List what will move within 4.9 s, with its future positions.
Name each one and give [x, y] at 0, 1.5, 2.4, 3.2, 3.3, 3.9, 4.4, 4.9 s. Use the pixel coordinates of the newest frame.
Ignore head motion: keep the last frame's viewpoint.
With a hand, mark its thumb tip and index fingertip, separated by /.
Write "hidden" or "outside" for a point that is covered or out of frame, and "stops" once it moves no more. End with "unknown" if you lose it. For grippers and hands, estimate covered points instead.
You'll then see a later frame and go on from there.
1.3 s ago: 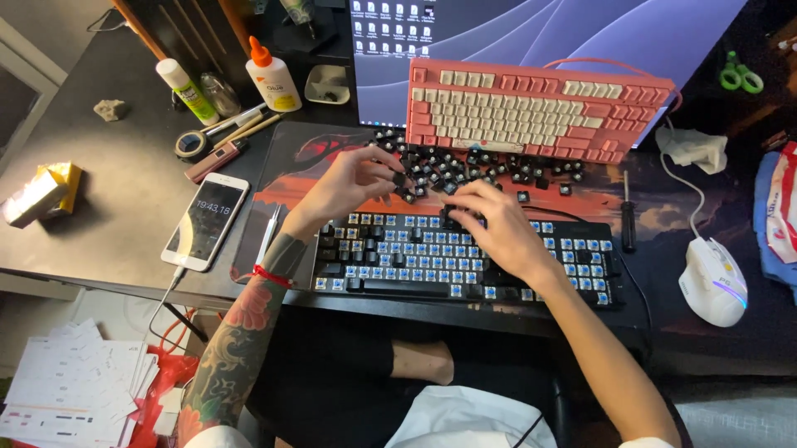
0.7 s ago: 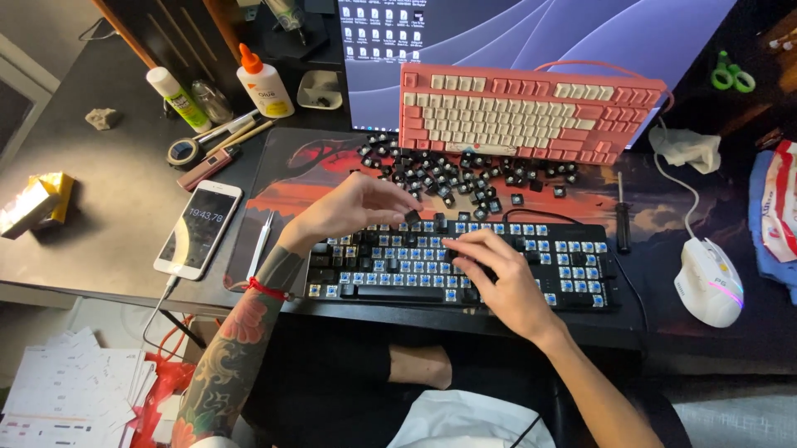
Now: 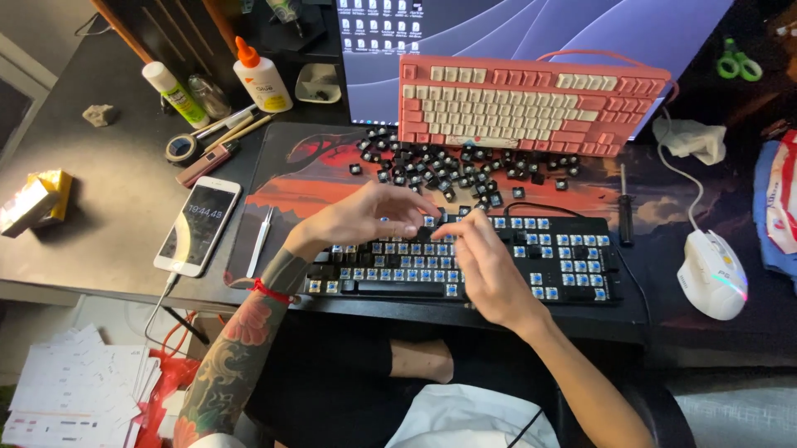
black keycap: [426, 233] [466, 252] [528, 246] [496, 250] [498, 252] [496, 252] [475, 254] [467, 260]
left hand: [418, 233]/[441, 214] [454, 253]/[472, 235] [445, 297]/[453, 258] [458, 279]/[468, 261] [458, 279]/[468, 262] [446, 268]/[454, 260] [427, 261]/[450, 261] [430, 266]/[455, 263]
right hand: [462, 241]/[434, 240] [470, 262]/[474, 249] [532, 257]/[537, 247] [497, 257]/[499, 251] [500, 260]/[502, 252] [500, 262]/[502, 253] [480, 263]/[481, 253] [463, 265]/[466, 260]

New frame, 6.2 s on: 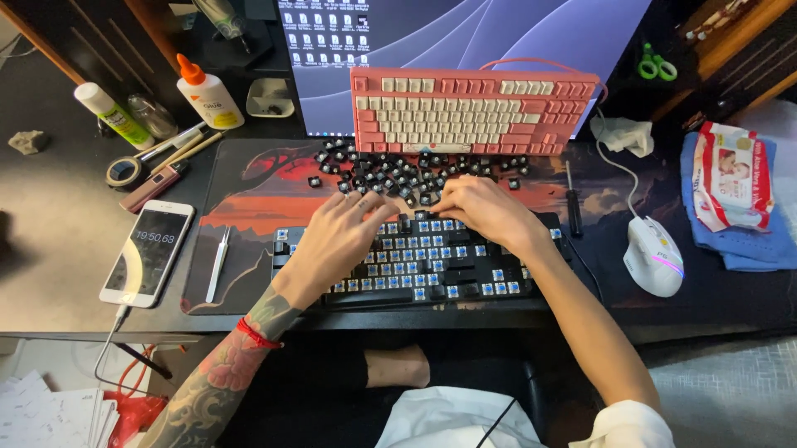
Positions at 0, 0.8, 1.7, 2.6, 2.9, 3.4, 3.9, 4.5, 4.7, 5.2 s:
black keycap: [435, 212] [419, 233] [425, 223] [420, 226] hidden hidden hidden hidden hidden hidden
black keycap: hidden hidden hidden hidden hidden hidden [390, 195] [389, 210] [382, 211] [315, 244]
left hand: [364, 215]/[393, 213] [411, 234]/[422, 220] [362, 208]/[372, 209] [364, 196]/[365, 195] [358, 173]/[360, 163] [361, 169]/[361, 165] [384, 196]/[387, 191] [383, 212]/[388, 204] [373, 203]/[378, 198] [313, 172]/[312, 167]
right hand: [442, 215]/[441, 214] [424, 238]/[419, 227] [433, 228]/[424, 215] [428, 230]/[426, 224] [424, 236]/[422, 214] [405, 202]/[402, 193] [395, 205]/[387, 184] [390, 217]/[383, 203] [387, 218]/[372, 203] [319, 255]/[308, 239]

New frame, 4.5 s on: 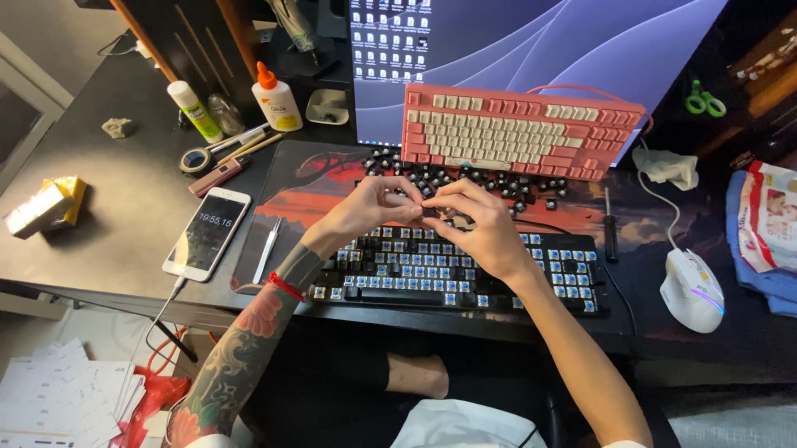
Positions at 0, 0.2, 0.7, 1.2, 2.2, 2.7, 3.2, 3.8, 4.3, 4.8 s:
black keycap: [428, 212] [422, 211] [355, 239] hidden hidden hidden hidden hidden hidden hidden
black keycap: hidden hidden hidden hidden [414, 169] [413, 187] [417, 188] [388, 222] [362, 232] [365, 230]
left hand: [422, 214]/[427, 207] [414, 204]/[419, 201] [359, 174]/[359, 169] [374, 184]/[371, 180] [406, 175]/[407, 172] [408, 186]/[412, 185] [415, 194]/[420, 194] [354, 227]/[356, 221] [356, 217]/[360, 217] [353, 194]/[351, 184]
right hand: [429, 218]/[424, 204] [426, 218]/[414, 203] [357, 249]/[349, 233] [353, 249]/[357, 248] [425, 191]/[416, 162] [423, 195]/[412, 177] [422, 200]/[415, 182] [393, 226]/[387, 215] [368, 234]/[364, 228] [371, 230]/[366, 225]

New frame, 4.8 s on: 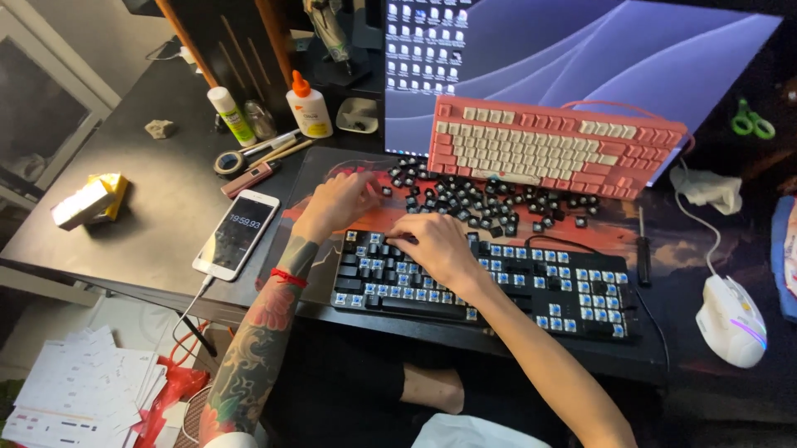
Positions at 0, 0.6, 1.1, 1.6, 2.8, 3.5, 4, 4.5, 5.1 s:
black keycap: hidden hidden hidden [485, 232] [469, 234] [474, 243] [479, 256] [484, 266] [508, 261]
left hand: [378, 203]/[376, 192] [383, 195]/[388, 185] [388, 197]/[387, 191] [380, 208]/[379, 197] [463, 237]/[471, 223] [468, 251]/[473, 243] [471, 263]/[482, 260] [475, 272]/[486, 269] [476, 273]/[483, 267]
right hand: [395, 240]/[390, 235] [406, 234]/[389, 241] [465, 221]/[454, 207] [488, 231]/[492, 230] [470, 247]/[471, 229] [477, 249]/[472, 233] [483, 265]/[476, 248] [490, 277]/[486, 266] [506, 266]/[505, 260]

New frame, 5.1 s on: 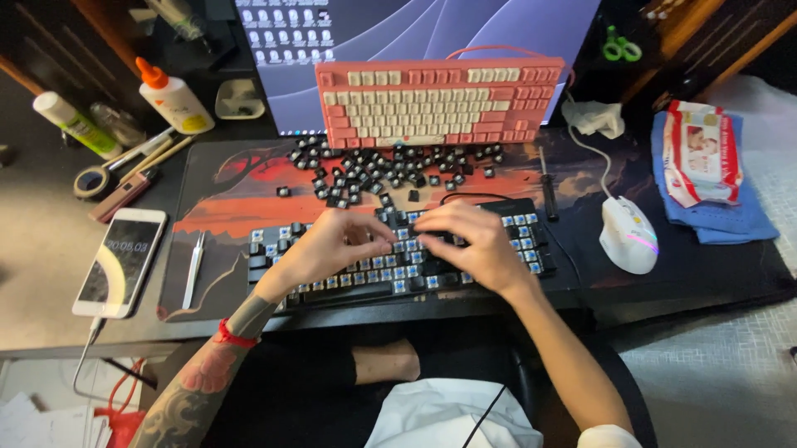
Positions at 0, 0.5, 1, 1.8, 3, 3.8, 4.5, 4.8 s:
black keycap: [416, 231] [412, 255] [411, 258] hidden hidden hidden hidden hidden
black keycap: [413, 195] [413, 195] [413, 195] [414, 190] [388, 237] [389, 241] [374, 244] [343, 257]
left hand: [390, 250]/[397, 242] [389, 262]/[397, 260] [395, 261]/[396, 259] [330, 208]/[333, 209] [264, 260]/[283, 260] [295, 272]/[324, 253] [299, 272]/[333, 237] [291, 270]/[321, 245]
right hand: [416, 237]/[413, 231] [424, 258]/[422, 257] [422, 263]/[429, 264] [417, 196]/[413, 186] [397, 241]/[385, 231] [395, 246]/[383, 237] [380, 252]/[368, 239] [346, 263]/[341, 253]

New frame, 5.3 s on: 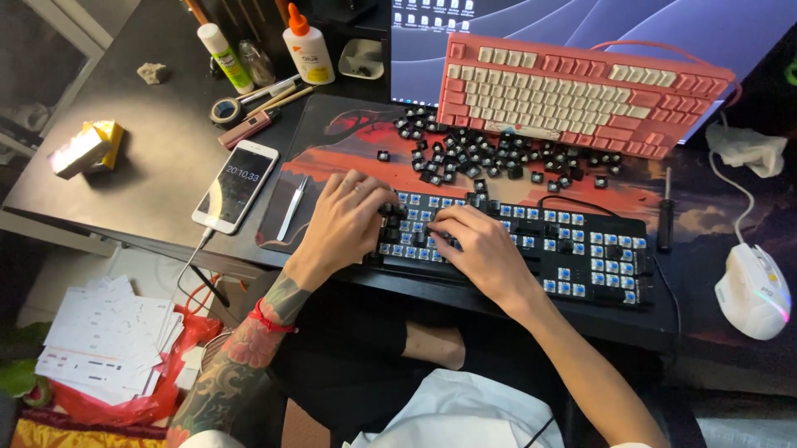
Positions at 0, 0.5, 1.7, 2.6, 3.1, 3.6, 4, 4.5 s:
black keycap: [384, 156] [384, 156] hidden [397, 141] [399, 139] [398, 140] [406, 155] [412, 190]
left hand: [372, 208]/[393, 201] [372, 162]/[382, 157] [393, 151]/[399, 142] [390, 147]/[396, 136] [392, 148]/[404, 130] [396, 150]/[405, 129] [407, 168]/[410, 146] [408, 202]/[414, 182]
right hand: [434, 237]/[433, 233] [436, 239]/[438, 241] [418, 177]/[421, 171] [402, 258]/[401, 257] [402, 262]/[399, 257] [402, 259]/[399, 255] [409, 259]/[407, 253] [416, 199]/[413, 187]

